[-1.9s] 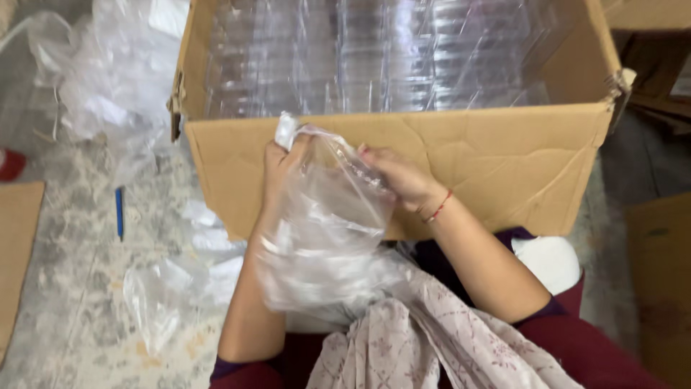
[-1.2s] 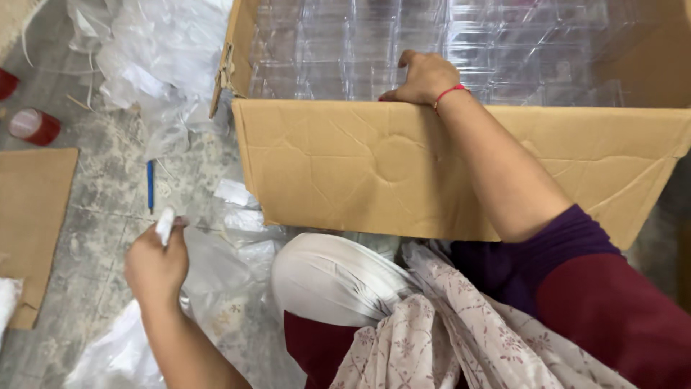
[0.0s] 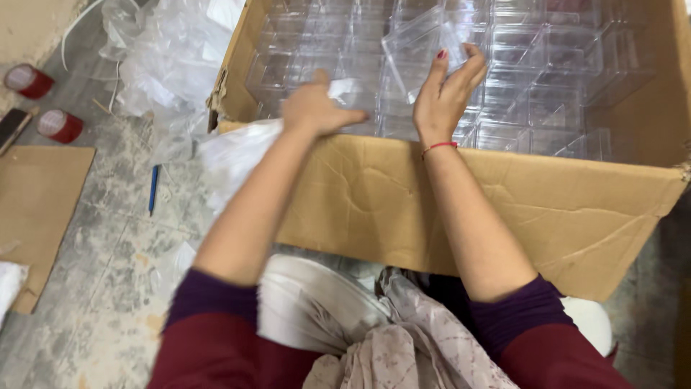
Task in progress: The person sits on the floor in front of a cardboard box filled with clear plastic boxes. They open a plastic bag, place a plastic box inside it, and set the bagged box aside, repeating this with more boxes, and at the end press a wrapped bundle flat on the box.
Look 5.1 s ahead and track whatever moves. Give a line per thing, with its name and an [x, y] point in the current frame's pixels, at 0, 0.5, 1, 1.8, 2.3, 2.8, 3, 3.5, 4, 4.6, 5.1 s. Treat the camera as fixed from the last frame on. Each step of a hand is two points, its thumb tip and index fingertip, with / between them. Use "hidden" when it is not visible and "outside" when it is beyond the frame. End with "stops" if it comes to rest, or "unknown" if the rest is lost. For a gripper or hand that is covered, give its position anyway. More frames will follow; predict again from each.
bundle of clear plastic bags: [238, 157] [269, 162] [382, 161] [365, 241] [388, 219] [392, 223] [402, 233] [382, 234] [360, 269] [276, 168] [336, 276]
clear plastic bag: hidden hidden hidden hidden hidden hidden hidden hidden [397, 245] [391, 135] [359, 190]
clear plastic box: [423, 52] [407, 101] [404, 102] [399, 107] stops
left hand: [364, 119]/[323, 84] [363, 80]/[350, 81] [323, 88]/[365, 71] [360, 177]/[373, 179] [343, 143]/[351, 141] [366, 170]/[372, 160] [398, 181]/[386, 169] [370, 172]/[372, 166] [371, 178]/[389, 181] [378, 92]/[369, 112] [344, 191]/[352, 177]
right hand: [441, 54]/[461, 47] [437, 84]/[433, 76] [383, 145]/[390, 119] [361, 202]/[367, 187] [423, 146]/[425, 165] [418, 154]/[414, 154] [430, 156]/[429, 153] [420, 166]/[416, 168] [466, 165]/[457, 153] [434, 84]/[432, 85] [423, 181]/[420, 163]

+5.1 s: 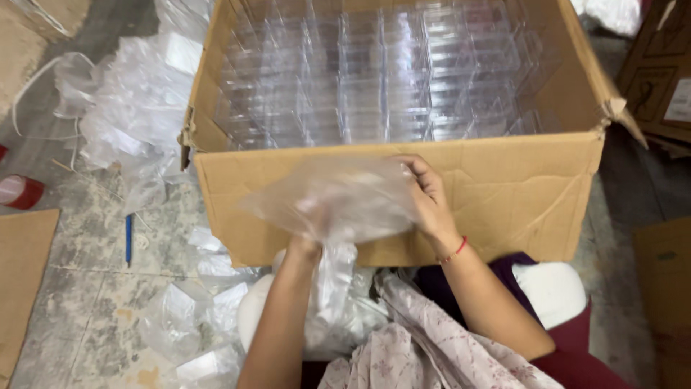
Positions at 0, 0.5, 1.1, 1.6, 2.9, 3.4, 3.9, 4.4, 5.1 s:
bundle of clear plastic bags: [335, 286] [302, 309] [207, 290] [361, 179] [335, 193] [318, 204] [273, 190] [292, 203] [184, 312]
clear plastic bag: [340, 200] [254, 295] [214, 316] stops
clear plastic bag: hidden hidden hidden hidden [375, 153] [338, 123] [355, 143] [351, 166] [186, 236]
left hand: [326, 204]/[332, 190] [195, 262]/[200, 257] [238, 217]/[215, 196] [342, 88]/[350, 72] [313, 86]/[330, 94] [343, 119]/[332, 116] [337, 86]/[345, 101] [269, 115]/[277, 98] [202, 238]/[191, 233]
right hand: [396, 180]/[391, 164] [383, 144]/[378, 141] [367, 141]/[393, 97] [365, 101]/[364, 102] [417, 65]/[415, 81] [374, 126]/[390, 108] [386, 81]/[377, 81] [381, 90]/[376, 80] [405, 119]/[411, 78]

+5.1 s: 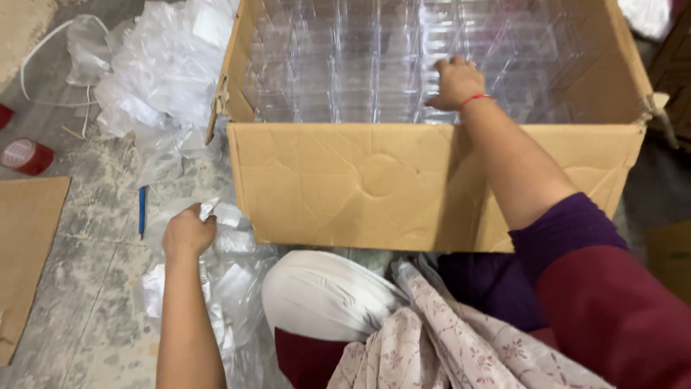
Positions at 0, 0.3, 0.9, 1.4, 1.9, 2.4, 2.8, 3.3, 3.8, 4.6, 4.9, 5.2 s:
bundle of clear plastic bags: [194, 286] [196, 188] [252, 158] [285, 127] [291, 138] [287, 134] [287, 150] [283, 154] [399, 161] [408, 209] [417, 215] [421, 215]
clear plastic box: hidden hidden [399, 81] [404, 85] [409, 94] [407, 85] [403, 100] stops
left hand: [215, 213]/[204, 208] [283, 132]/[275, 111] [346, 97]/[345, 92] [394, 76]/[372, 86] [396, 80]/[372, 87] [397, 77]/[370, 79] [373, 78]/[362, 100] [354, 78]/[347, 63] [343, 100]/[367, 92] [378, 134]/[382, 137] [410, 149]/[394, 134] [406, 145]/[394, 141]
right hand: [425, 107]/[435, 66] [434, 129]/[436, 62] [398, 106]/[401, 59] [409, 60]/[418, 66] [405, 67]/[411, 71] [409, 60]/[418, 70] [405, 86]/[404, 86] [385, 79]/[397, 49] [467, 94]/[467, 96] [431, 135]/[428, 137] [439, 130]/[435, 127] [443, 127]/[440, 129]

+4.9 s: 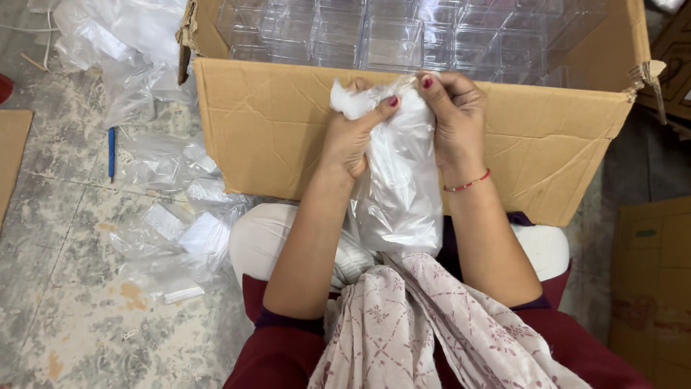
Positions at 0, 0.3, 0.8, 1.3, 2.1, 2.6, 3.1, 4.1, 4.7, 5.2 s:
bundle of clear plastic bags: [397, 173] [402, 174] [399, 181] [384, 204] [326, 143] [288, 231] [89, 232] [239, 59] [263, 51] [361, 69]
clear plastic bag: hidden hidden hidden [415, 165] [402, 76] [313, 166] [184, 226] [167, 186] stops
clear plastic box: hidden hidden hidden hidden hidden hidden [387, 59] [404, 14] [389, 52] hidden
left hand: [396, 101]/[382, 83] [393, 96]/[380, 92] [386, 95]/[397, 101] [381, 107]/[393, 120] [366, 8]/outside [256, 92]/[265, 82] [150, 168]/[135, 171] [365, 94]/[362, 45] [373, 76]/[368, 23] [365, 18]/outside
right hand: [429, 82]/[426, 80] [433, 79]/[431, 82] [448, 78]/[433, 87] [471, 79]/[458, 109] [438, 10]/[423, 2] [375, 75]/[351, 69] [393, 92]/[394, 37] [393, 26]/outside [404, 51]/[412, 51] [416, 34]/[419, 29]

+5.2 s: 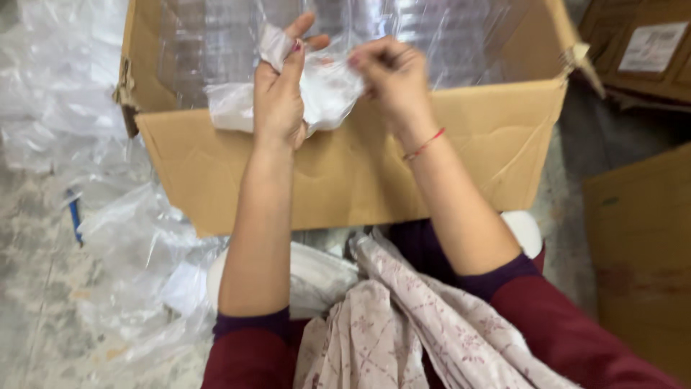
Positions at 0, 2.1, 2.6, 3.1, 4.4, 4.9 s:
bundle of clear plastic bags: [308, 95] hidden [346, 217] [181, 300] [311, 210] [316, 212]
clear plastic bag: hidden hidden [395, 143] [196, 233] [147, 296] [147, 296]

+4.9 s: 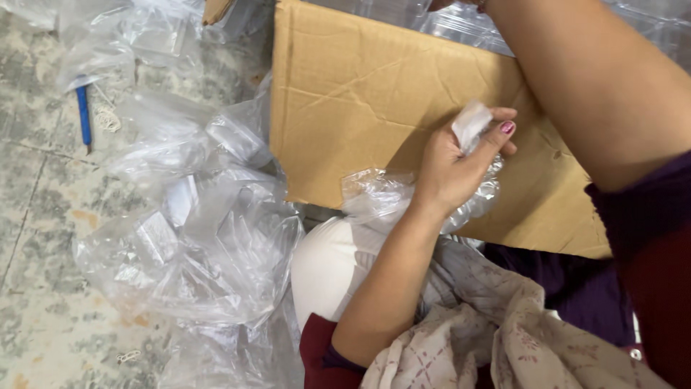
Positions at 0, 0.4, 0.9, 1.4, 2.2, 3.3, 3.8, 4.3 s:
bundle of clear plastic bags: [416, 194] [411, 192] [446, 186] [472, 190] [476, 239] [352, 95] [414, 280] [145, 309]
clear plastic bag: hidden hidden hidden hidden [545, 217] [503, 86] [483, 243] [137, 228]
clear plastic box: hidden hidden [565, 21] [668, 61] stops
left hand: [506, 129]/[511, 119] [493, 129]/[500, 119] [480, 141]/[483, 112] [490, 136]/[487, 95] [516, 155]/[521, 158] outside [443, 172]/[446, 172] outside/[33, 216]

